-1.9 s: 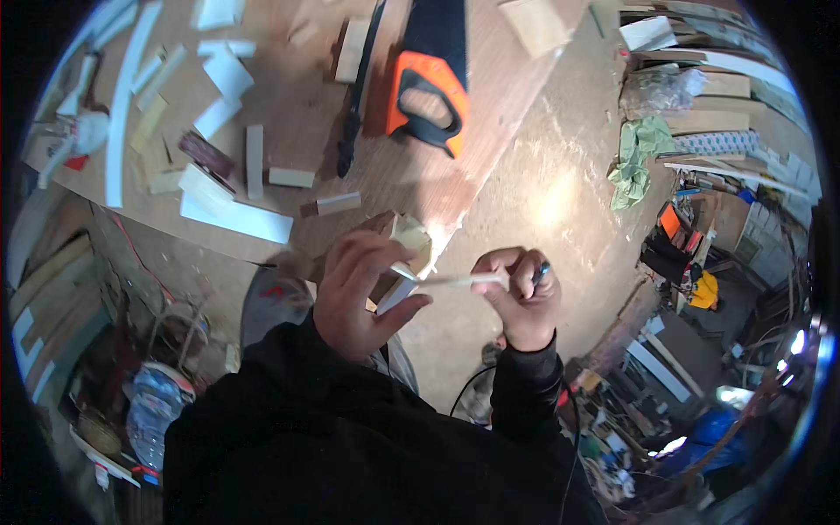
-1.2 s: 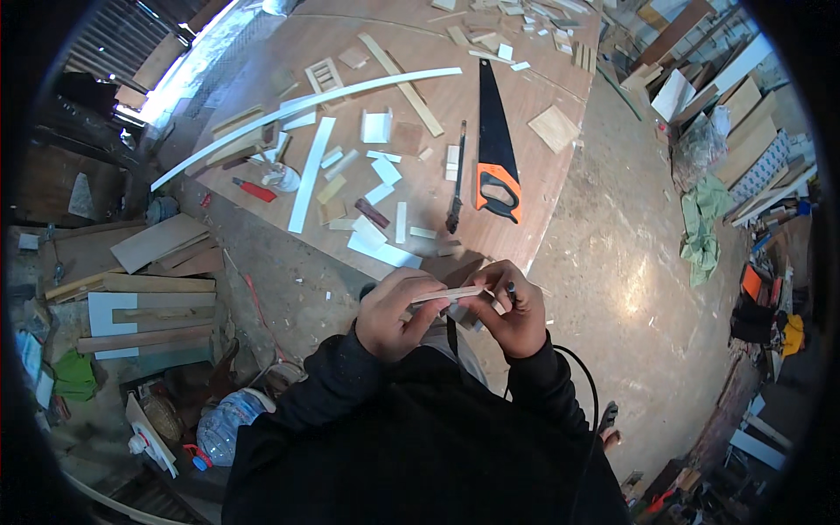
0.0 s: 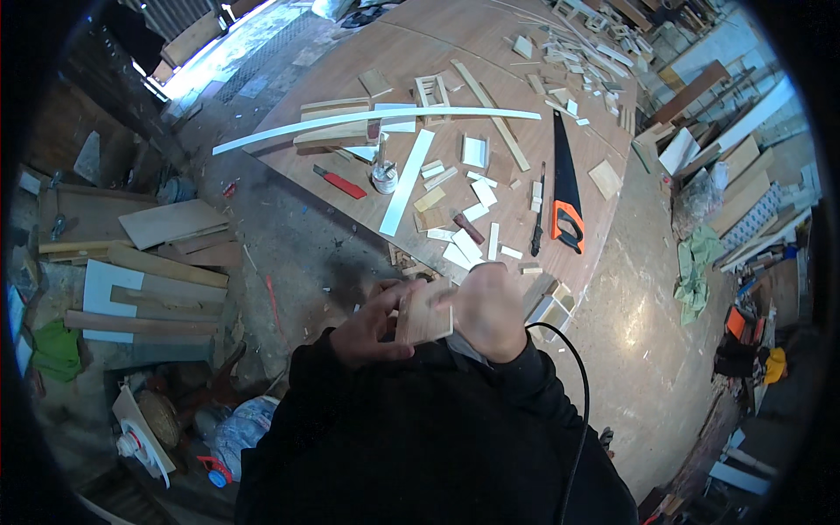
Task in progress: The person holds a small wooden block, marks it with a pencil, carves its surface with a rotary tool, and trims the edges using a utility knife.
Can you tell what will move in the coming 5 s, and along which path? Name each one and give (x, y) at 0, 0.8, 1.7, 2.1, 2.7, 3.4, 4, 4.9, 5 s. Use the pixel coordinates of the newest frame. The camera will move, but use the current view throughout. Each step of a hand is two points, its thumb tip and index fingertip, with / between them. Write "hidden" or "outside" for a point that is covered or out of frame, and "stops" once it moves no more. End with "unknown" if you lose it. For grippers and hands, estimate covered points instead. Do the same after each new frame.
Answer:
small square wooden block: (425, 315) (432, 249) (300, 190) (336, 198) (322, 186) (330, 205) (333, 197) (339, 193) (340, 196)
white plastic cup with sticks: (385, 177) (385, 177) (385, 177) (363, 214) (425, 183) (449, 141) (443, 137) stops
dark pencil: hidden (467, 211) (422, 224) (444, 191) stops
left hand: (413, 355)/(418, 281) (420, 239)/(406, 225) (285, 190)/(284, 191) (319, 202)/(321, 200) (305, 184)/(306, 185) (317, 203)/(314, 204) (333, 206)/(322, 191) (347, 207)/(330, 189) (348, 211)/(330, 191)
right hand: (446, 322)/(481, 328) (444, 235)/(435, 218) (399, 206)/(400, 199) (354, 229)/(371, 189) (406, 182)/(436, 170) (451, 161)/(479, 153) (356, 197)/(359, 178) (358, 205)/(357, 186) (357, 205)/(355, 183)

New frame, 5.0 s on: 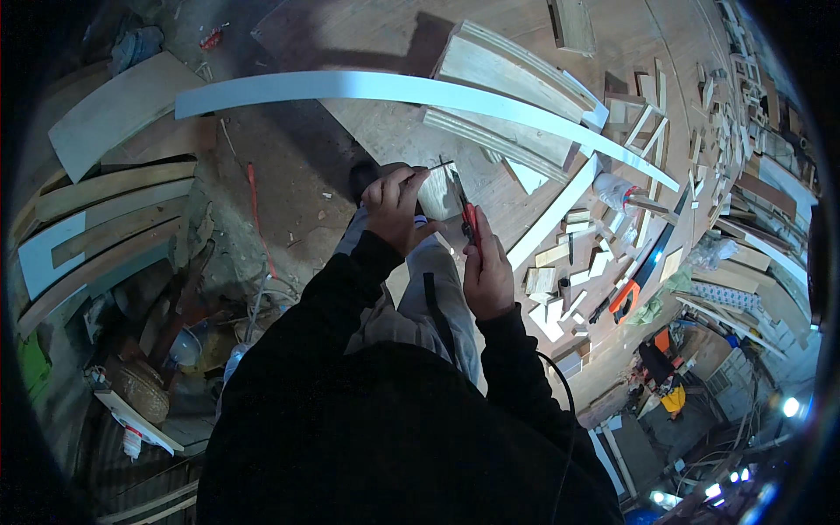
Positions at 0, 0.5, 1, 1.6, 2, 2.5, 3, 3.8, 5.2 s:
red utility knife: (470, 219) (469, 220) (460, 215) (460, 212) (457, 208) (452, 208) stops
right hand: (476, 249)/(484, 209) (480, 254)/(484, 210) (474, 251)/(473, 208) (475, 244)/(474, 200) (472, 244)/(473, 198) (462, 252)/(466, 199) (454, 247)/(461, 197) stops

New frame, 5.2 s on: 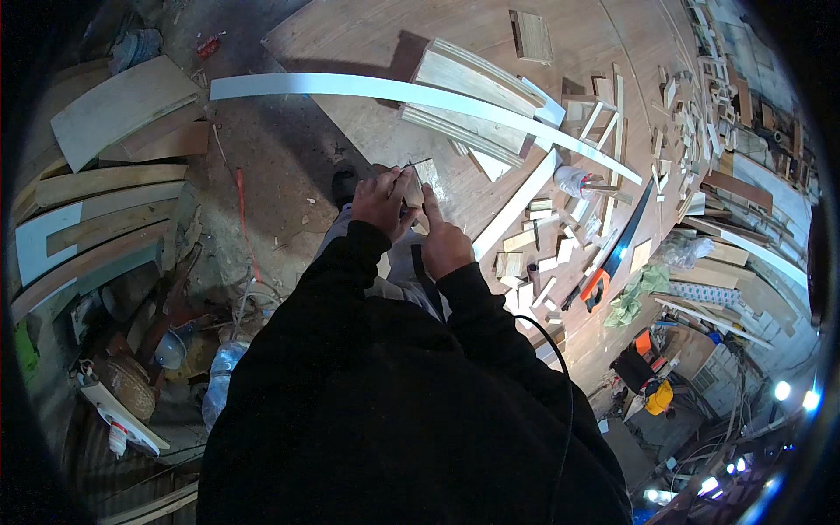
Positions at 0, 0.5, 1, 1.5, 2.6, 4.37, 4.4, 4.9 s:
red utility knife: (421, 196) (421, 196) (425, 202) (433, 196) (432, 197) (432, 214) stops
right hand: (430, 235)/(432, 183) (430, 237)/(432, 184) (431, 243)/(434, 190) (443, 224)/(442, 183) (443, 222)/(436, 183) (440, 247)/(438, 201) (440, 248)/(439, 202) (439, 256)/(441, 211)

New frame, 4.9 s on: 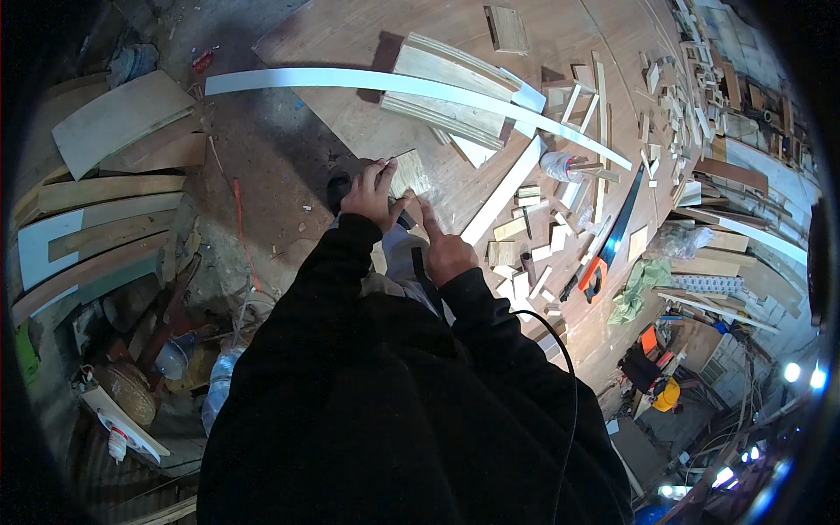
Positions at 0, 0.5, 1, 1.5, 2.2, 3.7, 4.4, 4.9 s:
red utility knife: (421, 209) (423, 213) (434, 202) (418, 182) (418, 184) (416, 182) stops
right hand: (429, 246)/(428, 201) (431, 249)/(429, 205) (439, 230)/(438, 189) (429, 202)/(418, 166) (426, 205)/(419, 167) (428, 207)/(419, 165) (415, 203)/(414, 165) (411, 198)/(410, 167)

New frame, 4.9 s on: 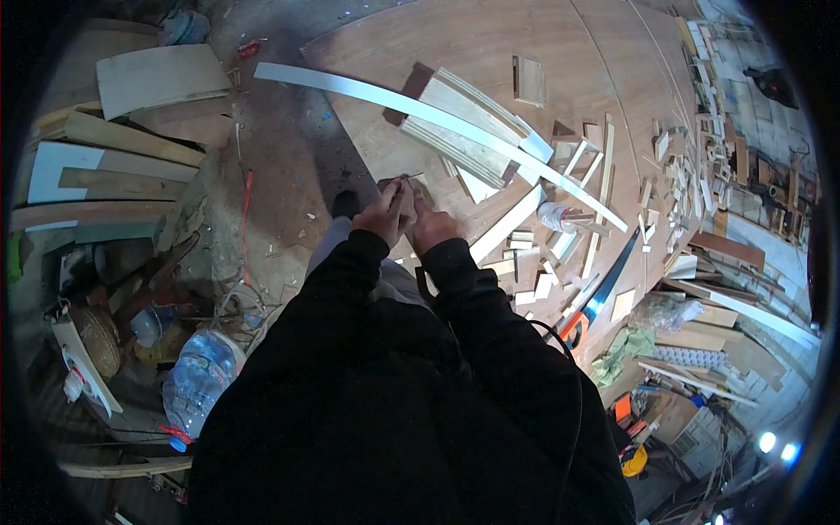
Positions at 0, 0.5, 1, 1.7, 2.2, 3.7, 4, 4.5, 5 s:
red utility knife: (416, 201) (422, 207) (425, 225) (426, 225) (426, 207) (418, 197) (423, 208) (426, 222) (428, 226)
right hand: (412, 219)/(416, 191) (429, 233)/(423, 199) (431, 258)/(430, 219) (438, 257)/(431, 219) (436, 232)/(430, 192) (418, 216)/(417, 180) (426, 230)/(422, 194) (432, 258)/(434, 218) (430, 260)/(434, 220)

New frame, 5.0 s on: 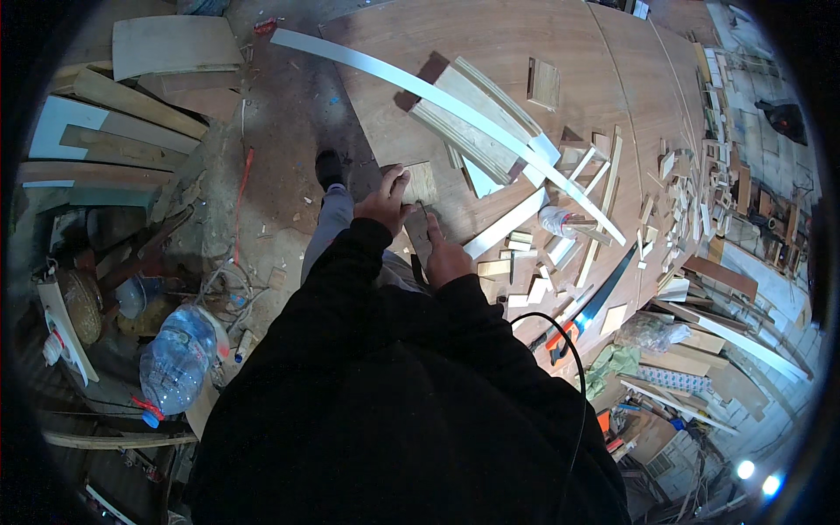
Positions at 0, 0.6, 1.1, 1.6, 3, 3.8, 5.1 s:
red utility knife: (427, 218) (428, 221) (432, 223) (429, 200) (422, 188) (415, 185) (421, 190)
left hand: (411, 208)/(406, 174) (411, 206)/(405, 173) (410, 210)/(403, 172) (412, 210)/(404, 174) (398, 171)/(387, 151) (379, 155)/(360, 161) (414, 215)/(402, 171)
right hand: (425, 252)/(433, 212) (428, 255)/(435, 215) (445, 254)/(437, 212) (436, 224)/(437, 183) (426, 215)/(426, 178) stops

